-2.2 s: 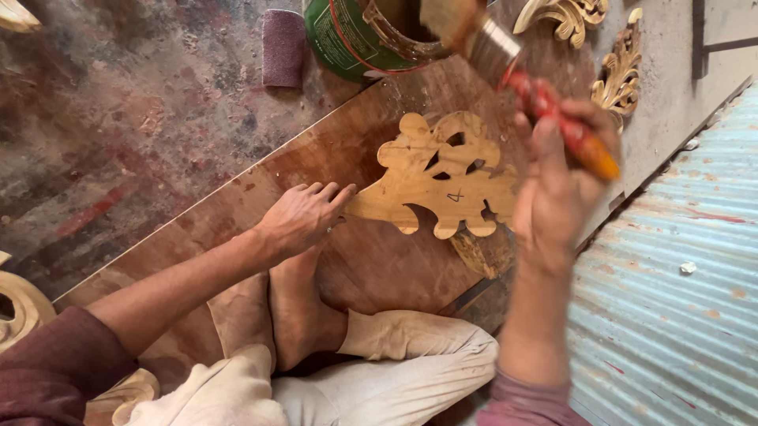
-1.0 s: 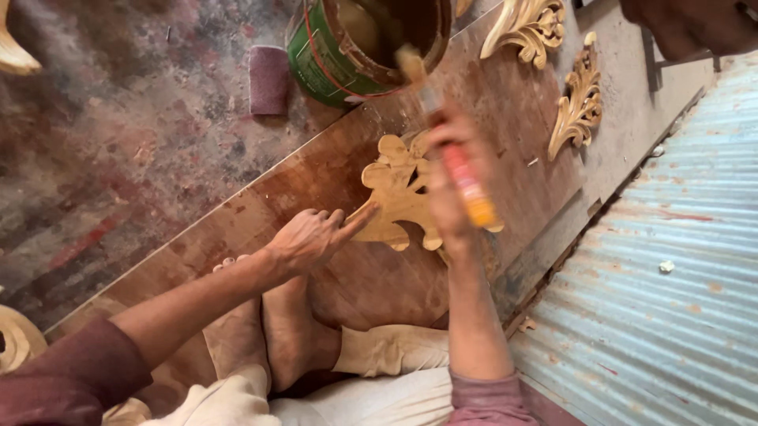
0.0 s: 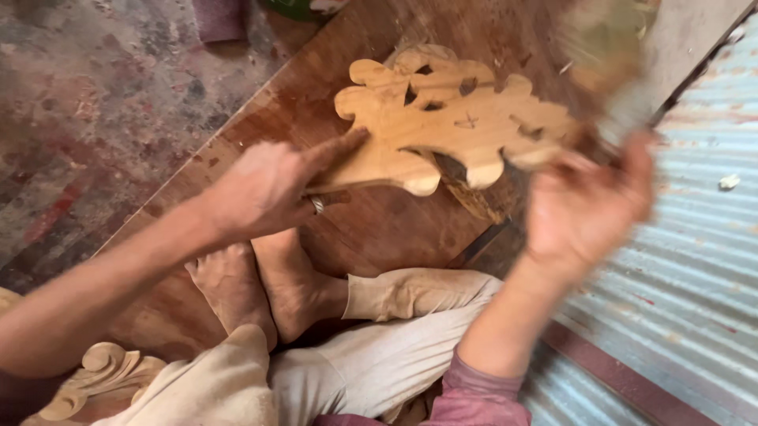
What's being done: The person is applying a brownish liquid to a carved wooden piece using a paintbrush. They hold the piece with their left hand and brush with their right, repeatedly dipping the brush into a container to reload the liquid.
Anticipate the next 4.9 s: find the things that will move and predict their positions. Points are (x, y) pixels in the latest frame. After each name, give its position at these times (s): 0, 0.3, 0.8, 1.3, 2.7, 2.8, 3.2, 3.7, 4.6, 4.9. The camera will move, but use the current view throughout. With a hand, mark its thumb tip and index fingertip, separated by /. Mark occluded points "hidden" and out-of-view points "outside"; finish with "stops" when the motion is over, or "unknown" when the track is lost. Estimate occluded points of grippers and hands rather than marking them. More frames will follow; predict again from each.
paintbrush with red and orange handle: (622, 124) (721, 271) (570, 213) (553, 187) (510, 194) (512, 193) (511, 193) (606, 174) (585, 230) (601, 208)
carved wooden leaf ornament: (438, 124) (466, 117) (430, 117) (413, 124) (425, 130) (424, 130) (425, 134) (430, 133) (433, 144) (425, 151)
left hand: (315, 191)/(351, 128) (344, 126)/(325, 165) (351, 161)/(338, 163) (335, 173)/(337, 143) (346, 162)/(348, 151) (343, 163)/(349, 157) (352, 166)/(348, 162) (340, 176)/(343, 160) (341, 183)/(345, 180) (334, 184)/(345, 174)
right hand: (639, 150)/(633, 135) (734, 250)/(721, 224) (599, 230)/(596, 219) (553, 191)/(577, 199) (532, 200)/(553, 199) (537, 200)/(556, 192) (551, 205)/(569, 189) (604, 181)/(622, 182) (578, 218)/(601, 220) (611, 218)/(637, 214)

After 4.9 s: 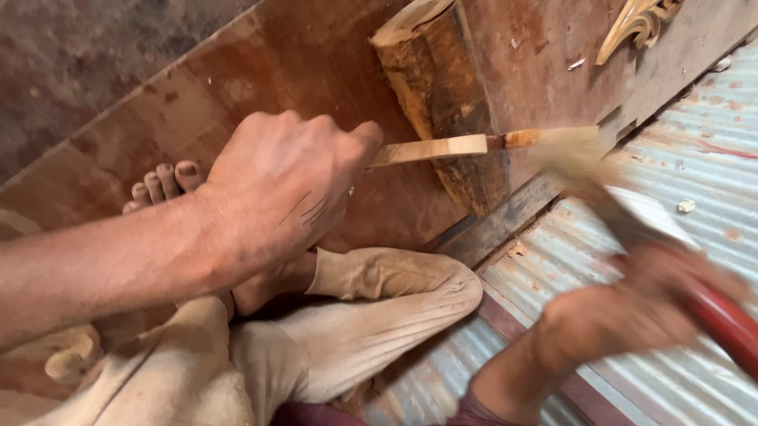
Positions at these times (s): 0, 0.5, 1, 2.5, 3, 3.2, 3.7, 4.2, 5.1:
paintbrush with red and orange handle: (651, 251) (508, 249) (628, 257) (574, 268) (551, 243) (590, 262) (568, 260) (625, 255) (580, 258)
carved wooden leaf ornament: (474, 146) (473, 162) (467, 158) (398, 135) (405, 122) (402, 122) (397, 124) (403, 122) (383, 100)
left hand: (332, 160)/(347, 146) (384, 214)/(399, 181) (324, 146)/(364, 108) (267, 148)/(268, 100) (253, 128)/(265, 85) (256, 131)/(251, 91) (247, 135)/(243, 101) (258, 129)/(267, 84) (245, 100)/(233, 76)
right hand: (668, 269)/(688, 264) (505, 259)/(511, 252) (629, 264)/(643, 259) (544, 254)/(560, 254) (527, 250)/(543, 260) (564, 253)/(573, 256) (545, 241)/(559, 248) (609, 242)/(612, 245) (588, 259)/(582, 262)

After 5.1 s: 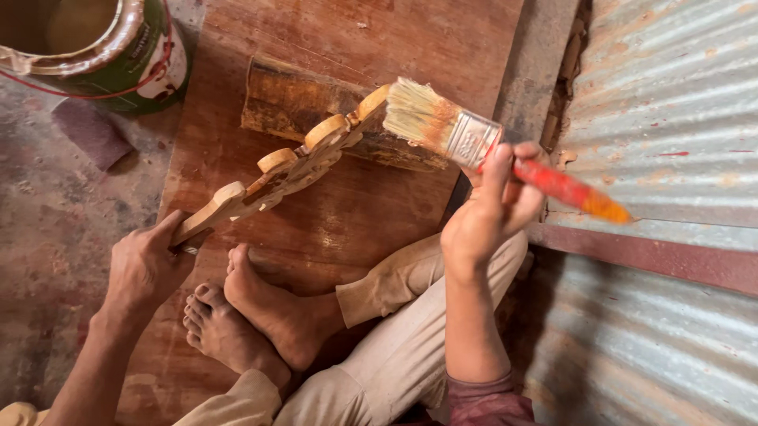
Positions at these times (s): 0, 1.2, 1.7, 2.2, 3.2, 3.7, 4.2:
paintbrush with red and orange handle: (497, 154) (324, 210) (301, 259) (274, 282) (288, 204) (401, 199) hidden
carved wooden leaf ornament: (296, 163) (297, 169) (268, 184) (266, 175) (253, 166) (268, 161) (291, 174)
left hand: (202, 234)/(188, 226) (209, 243)/(202, 224) (209, 251)/(198, 238) (207, 253)/(196, 238) (208, 243)/(192, 230) (212, 244)/(196, 235) (226, 260)/(203, 230)
right hand: (501, 149)/(509, 154) (315, 207)/(323, 201) (295, 267)/(305, 260) (267, 290)/(277, 290) (286, 218)/(301, 212) (394, 201)/(423, 197) unknown

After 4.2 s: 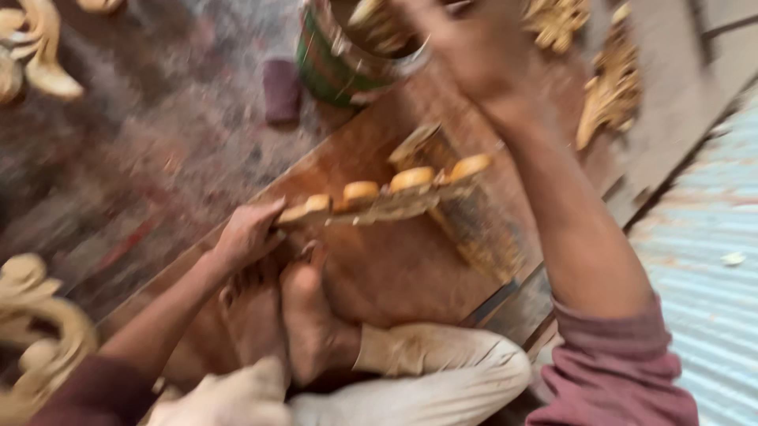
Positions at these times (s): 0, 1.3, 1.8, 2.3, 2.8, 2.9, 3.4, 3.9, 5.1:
paintbrush with red and orange handle: hidden (518, 63) (615, 222) (601, 302) (645, 336) (664, 343) (632, 315) (585, 278) (508, 271)
carved wooden leaf ornament: (381, 201) (361, 170) (419, 163) (516, 207) (506, 217) (502, 215) (520, 223) (513, 228) (380, 163)
left hand: (282, 234)/(285, 200) (274, 218)/(274, 187) (336, 183)/(333, 145) (476, 207)/(504, 176) (468, 214)/(514, 196) (472, 212)/(510, 194) (467, 225)/(517, 206) (459, 222)/(509, 206) (277, 201)/(282, 188)

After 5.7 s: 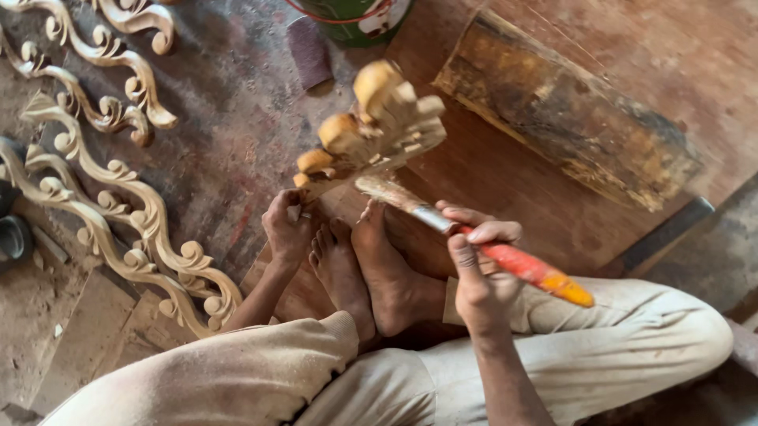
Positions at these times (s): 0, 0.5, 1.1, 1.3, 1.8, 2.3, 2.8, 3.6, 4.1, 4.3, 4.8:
paintbrush with red and orange handle: (462, 233) (331, 258) outside outside outside outside outside outside outside (555, 98) (595, 156)
carved wooden leaf ornament: (365, 136) (333, 99) (341, 122) (335, 117) (363, 127) (359, 127) (358, 125) (324, 140) (296, 158) (290, 146) (284, 130)
left hand: (309, 202)/(302, 191) (277, 218)/(275, 200) (279, 222)/(274, 206) (278, 224)/(272, 209) (306, 223)/(293, 197) (301, 220)/(296, 203) (295, 215)/(292, 198) (271, 218)/(264, 199) (237, 246)/(225, 210) (228, 231)/(212, 203) (229, 235)/(228, 210)
right hand: (457, 236)/(478, 233) (321, 229)/(330, 231) outside unknown

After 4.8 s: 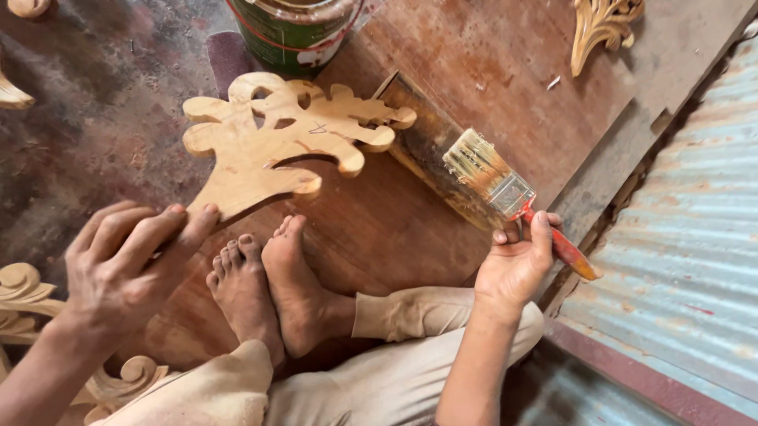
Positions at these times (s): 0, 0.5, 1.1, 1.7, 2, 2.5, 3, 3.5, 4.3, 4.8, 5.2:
paintbrush with red and orange handle: (523, 207) (493, 211) (476, 211) (439, 211) (450, 194) (491, 207) (395, 171) (383, 178) (395, 195) (379, 190) (422, 193)
carved wooden leaf ornament: (284, 136) (297, 150) (298, 155) (297, 166) (308, 164) (311, 189) (299, 178) (305, 178) (300, 172) (300, 181) (314, 193)
left hand: (185, 242)/(205, 213) (216, 247)/(222, 208) (246, 197)/(251, 196) (262, 216)/(261, 210) (262, 216)/(268, 221) (251, 226)/(254, 262) (246, 223)/(250, 255) (247, 223)/(252, 251) (249, 227)/(254, 252) (251, 225)/(259, 254) (258, 228)/(254, 264)
right hand: (542, 217)/(549, 218) (511, 217)/(517, 217) (494, 216)/(499, 215) (442, 220)/(463, 222) (449, 205)/(483, 209) (496, 214)/(531, 218) (388, 169)/(410, 166) (371, 180)/(386, 180) (389, 201)/(408, 201) (376, 201)/(393, 202) (418, 197)/(439, 201)

